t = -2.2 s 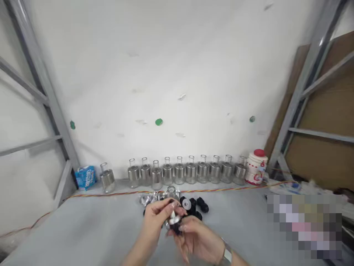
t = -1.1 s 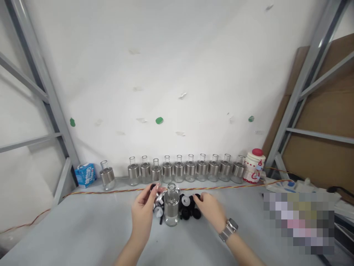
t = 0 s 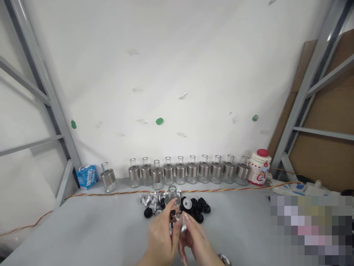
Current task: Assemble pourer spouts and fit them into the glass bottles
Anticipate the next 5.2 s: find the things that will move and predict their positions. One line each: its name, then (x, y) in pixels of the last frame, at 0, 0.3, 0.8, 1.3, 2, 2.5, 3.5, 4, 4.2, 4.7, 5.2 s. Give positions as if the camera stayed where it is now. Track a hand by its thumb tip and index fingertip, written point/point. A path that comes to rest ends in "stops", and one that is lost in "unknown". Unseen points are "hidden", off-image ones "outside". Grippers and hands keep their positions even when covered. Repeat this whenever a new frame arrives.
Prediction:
silver metal pourer spout: (183, 224) (184, 221) (185, 232) (189, 221) (191, 214) (192, 222) (188, 219) (187, 217) (185, 215) (199, 198) (198, 201)
glass bottle with steel sleeve: (173, 202) (173, 202) (173, 202) (173, 202) (173, 202) (173, 202) (173, 202) (173, 202) (173, 202) (173, 202) (174, 210)
left hand: (176, 221)/(174, 201) (185, 228)/(179, 207) (180, 222)/(179, 211) (153, 198)/(161, 205) (154, 191)/(152, 205) (175, 225)/(178, 224) (181, 217)/(182, 228) (180, 211)/(178, 225) (177, 206)/(175, 219) (156, 195)/(155, 199) (177, 212)/(171, 194)

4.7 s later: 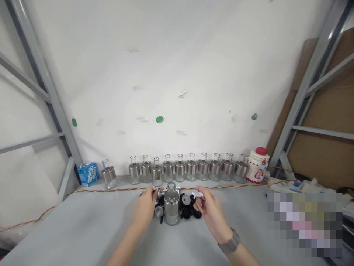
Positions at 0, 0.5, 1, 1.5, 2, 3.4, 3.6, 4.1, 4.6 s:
silver metal pourer spout: (197, 194) (196, 197) (193, 201) (195, 199) (188, 216) (171, 197) (171, 199) (174, 202) (174, 202)
glass bottle with steel sleeve: (172, 205) (172, 204) (123, 181) (126, 183) stops
black rubber stopper: hidden hidden hidden hidden (193, 198) (193, 193) (185, 201) (177, 216) (178, 214)
left hand: (156, 191)/(155, 196) (176, 208)/(170, 190) (136, 179)/(121, 176) (137, 180)/(117, 174) (192, 224)/(194, 202) (172, 195)/(171, 192) (170, 194)/(171, 191) (173, 195)/(175, 196) (174, 195)/(175, 194)
right hand: (199, 187)/(199, 192) (198, 189)/(194, 193) (193, 191)/(195, 199) (195, 189)/(191, 202) (187, 197)/(177, 205) (192, 194)/(192, 190) (184, 201)/(182, 199) (176, 217)/(176, 216) (178, 214)/(177, 213)

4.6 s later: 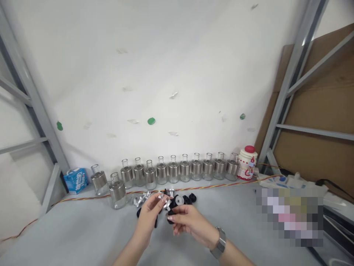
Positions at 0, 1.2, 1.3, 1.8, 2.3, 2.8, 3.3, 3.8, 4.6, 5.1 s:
silver metal pourer spout: (167, 205) (169, 208) (169, 210) (168, 213) (167, 212) (178, 215) (182, 217) (180, 219) (181, 208) (172, 212)
black rubber stopper: (171, 217) (175, 206) (176, 208) (174, 212) (172, 211) (183, 217) hidden hidden (185, 210) (177, 214)
left hand: (167, 198)/(168, 197) (168, 202)/(172, 212) (167, 202)/(171, 213) (167, 204)/(170, 214) (166, 202)/(171, 209) (174, 213)/(177, 216) (177, 221)/(180, 226) (179, 210)/(179, 229) (176, 218)/(180, 207) (172, 204)/(175, 216)
right hand: (171, 218)/(171, 216) (176, 207)/(177, 206) (176, 209)/(177, 209) (175, 217)/(174, 218) (174, 213)/(172, 211) (180, 199)/(179, 212) (179, 199)/(183, 215) (184, 206)/(182, 221) (186, 193)/(184, 206) (178, 212)/(178, 216)

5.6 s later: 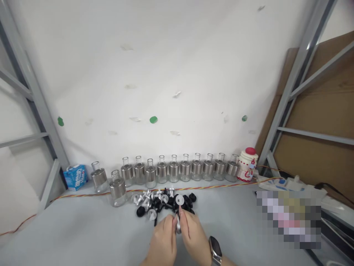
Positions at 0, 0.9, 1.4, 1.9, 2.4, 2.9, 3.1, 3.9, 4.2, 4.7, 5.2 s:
silver metal pourer spout: (178, 225) (169, 206) (178, 198) (179, 197) (178, 199) (177, 199) (179, 198) (178, 199) (179, 200) (180, 203) (178, 206)
black rubber stopper: (176, 210) (173, 206) (183, 199) (183, 201) (182, 203) (182, 204) (184, 203) (182, 204) (183, 204) (186, 206) (183, 209)
left hand: (174, 224)/(177, 231) (167, 198)/(171, 212) (151, 191)/(153, 199) (163, 208)/(169, 203) (163, 206)/(168, 203) (158, 204)/(163, 201) (166, 211)/(173, 208) (167, 211)/(172, 211) (167, 207)/(171, 208) (172, 206)/(170, 200) (172, 207)/(169, 203)
right hand: (181, 213)/(178, 227) (176, 203)/(173, 201) (180, 197)/(180, 192) (184, 195)/(181, 192) (182, 197)/(179, 193) (182, 197)/(178, 194) (183, 196)/(180, 194) (182, 198)/(179, 196) (182, 197)/(178, 197) (183, 196)/(180, 202) (180, 198)/(179, 205)

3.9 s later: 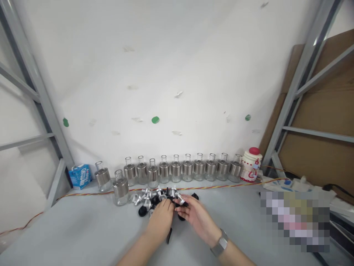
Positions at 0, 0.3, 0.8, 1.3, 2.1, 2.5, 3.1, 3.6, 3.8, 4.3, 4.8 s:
silver metal pourer spout: (180, 199) (181, 199) (183, 203) (180, 206) (180, 215) (188, 202) (182, 201) (181, 200) (181, 200) (181, 201) (180, 203)
black rubber stopper: (185, 204) (185, 204) (188, 206) (186, 209) (185, 218) hidden hidden hidden hidden hidden hidden
thin black bent tube: (169, 236) (169, 236) (169, 236) (169, 236) (169, 236) (169, 224) (170, 219) (168, 221) (169, 222) (164, 213) (163, 213)
left hand: (170, 211)/(174, 211) (170, 206)/(174, 207) (174, 205)/(173, 199) (175, 207)/(172, 203) (180, 222)/(176, 224) (171, 230)/(170, 221) (166, 223)/(172, 216) (167, 219)/(172, 219) (169, 215)/(172, 216) (169, 200)/(171, 198) (167, 195)/(168, 195)
right hand: (184, 197)/(181, 195) (184, 196)/(180, 197) (186, 196)/(182, 201) (182, 198)/(182, 204) (180, 202)/(180, 211) (188, 191)/(186, 201) (184, 195)/(182, 196) (184, 195)/(181, 196) (184, 194)/(182, 197) (184, 195)/(180, 196) (182, 196)/(178, 199)

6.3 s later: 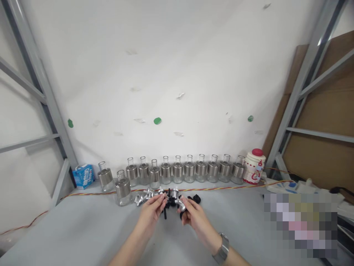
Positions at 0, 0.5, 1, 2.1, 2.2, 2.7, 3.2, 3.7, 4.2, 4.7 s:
silver metal pourer spout: (181, 205) (182, 203) (185, 218) (183, 214) (182, 215) (183, 210) (180, 206) (178, 209) stops
black rubber stopper: hidden hidden (187, 223) (187, 215) (186, 215) (188, 215) (184, 209) (184, 205) (180, 207) (180, 208)
left hand: (163, 198)/(163, 195) (169, 199)/(167, 193) (169, 200)/(167, 194) (182, 211)/(177, 218) (182, 214)/(178, 219) (184, 219)/(186, 220) (180, 210)/(180, 211) (177, 204)/(178, 200) (176, 210)/(180, 203) (177, 209)/(179, 205)
right hand: (183, 198)/(179, 202) (184, 197)/(181, 200) (181, 199)/(179, 210) (186, 198)/(184, 206) (185, 199)/(184, 206) (187, 196)/(181, 203) (186, 200)/(187, 209) (187, 194)/(190, 208) (184, 199)/(184, 210) (183, 201)/(183, 211)

